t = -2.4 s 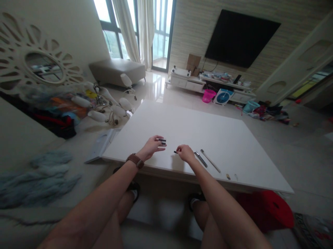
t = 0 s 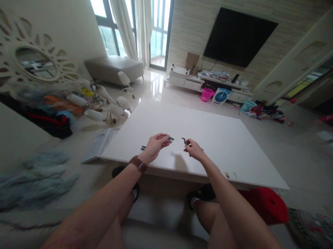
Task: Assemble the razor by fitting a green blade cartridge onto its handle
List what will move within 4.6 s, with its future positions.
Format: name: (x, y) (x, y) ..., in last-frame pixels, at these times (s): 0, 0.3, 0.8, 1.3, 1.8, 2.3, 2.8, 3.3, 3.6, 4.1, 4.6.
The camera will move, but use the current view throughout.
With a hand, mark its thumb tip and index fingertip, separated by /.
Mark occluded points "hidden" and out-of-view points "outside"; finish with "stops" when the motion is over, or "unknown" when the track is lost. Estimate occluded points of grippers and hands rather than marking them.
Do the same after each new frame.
green blade cartridge: (171, 138) (169, 140) (170, 139) (172, 137) (176, 144) (176, 140) (177, 141) (179, 146) (177, 141) (175, 138) (175, 138)
gray and black razor handle: (186, 144) (180, 139) (184, 140) (185, 140) (186, 144) (188, 143) (189, 144) (190, 144) (188, 140) (185, 142) (184, 146)
left hand: (170, 136)/(169, 137) (168, 136)/(169, 134) (172, 140)/(172, 134) (171, 138)/(168, 135) (177, 145)/(175, 139) (178, 143)/(177, 142) (178, 144)/(178, 143) (180, 147)/(183, 148) (178, 144)/(179, 143) (176, 142)/(176, 139) (176, 141)/(176, 140)
right hand: (186, 146)/(185, 145) (179, 141)/(178, 140) (181, 140)/(181, 141) (183, 141)/(181, 142) (178, 143)/(179, 144) (178, 145)/(179, 143) (177, 145)/(178, 142) (179, 143)/(178, 143) (183, 140)/(183, 138) (182, 142)/(178, 142) (179, 144)/(175, 142)

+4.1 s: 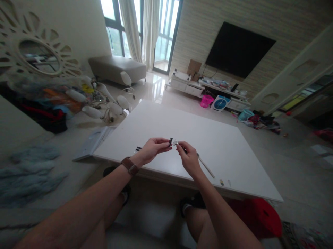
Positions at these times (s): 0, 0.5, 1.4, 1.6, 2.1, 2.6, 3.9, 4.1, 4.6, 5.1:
gray and black razor handle: (180, 146) (179, 150) (177, 151) (176, 151) (176, 151) (175, 151) (173, 153) (173, 153) (172, 155) (172, 157)
left hand: (171, 145)/(171, 143) (171, 145)/(172, 143) (170, 146)/(171, 144) (169, 146)/(171, 145) (168, 146)/(170, 144) (168, 146)/(170, 144) (167, 147)/(169, 146) (167, 148)/(170, 147) (167, 151)/(170, 148) (165, 152)/(168, 149)
right hand: (177, 146)/(173, 145) (174, 148)/(170, 146) (171, 150)/(167, 149) (171, 150)/(168, 149) (171, 150)/(168, 149) (171, 150)/(168, 150) (169, 151)/(165, 150) (169, 152)/(165, 151) (169, 152)/(165, 153) (168, 153)/(165, 154)

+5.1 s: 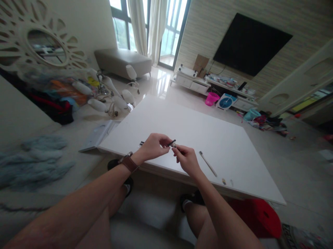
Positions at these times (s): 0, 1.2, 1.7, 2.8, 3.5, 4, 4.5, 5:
left hand: (170, 148)/(173, 145) (169, 147)/(173, 146) (171, 147)/(173, 144) (171, 146)/(173, 144) (172, 143)/(173, 139) (173, 143)/(174, 139) (174, 142)/(173, 144) (178, 145)/(176, 143)
right hand: (173, 149)/(169, 150) (173, 149)/(171, 155) (173, 149)/(171, 154) (172, 150)/(167, 148) (173, 148)/(170, 151) (179, 142)/(172, 147) (178, 142)/(172, 146) (178, 143)/(175, 155)

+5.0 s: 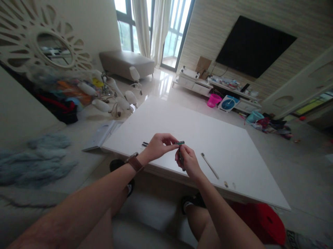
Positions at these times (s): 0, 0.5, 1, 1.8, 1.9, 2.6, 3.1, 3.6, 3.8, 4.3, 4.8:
right hand: (181, 144)/(177, 156) (179, 145)/(175, 149) stops

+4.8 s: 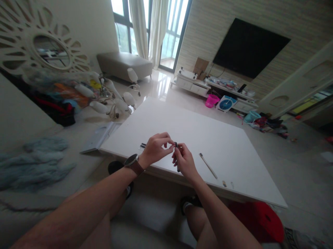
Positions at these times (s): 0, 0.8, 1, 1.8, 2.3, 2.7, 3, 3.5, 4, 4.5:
green blade cartridge: (176, 144) (178, 145) (186, 151) (181, 165) (185, 168) (192, 156) (180, 137) (190, 134) (184, 137) (187, 139)
gray and black razor handle: (177, 160) (181, 161) (186, 168) (173, 179) (182, 185) (195, 174) (182, 153) (185, 149) (180, 150) (183, 153)
left hand: (173, 146)/(174, 147) (179, 147)/(180, 144) (187, 153)/(187, 152) (180, 167)/(182, 168) (185, 170)/(184, 172) (194, 158)/(196, 158) (181, 139)/(182, 138) (194, 141)/(193, 140) unknown
right hand: (175, 148)/(174, 149) (180, 149)/(178, 150) (184, 154)/(182, 155) (209, 228)/(209, 233) (206, 211)/(202, 207) (195, 167)/(193, 165) (180, 145)/(181, 142) (190, 135)/(184, 141) (181, 140)/(179, 144) (184, 141)/(181, 144)

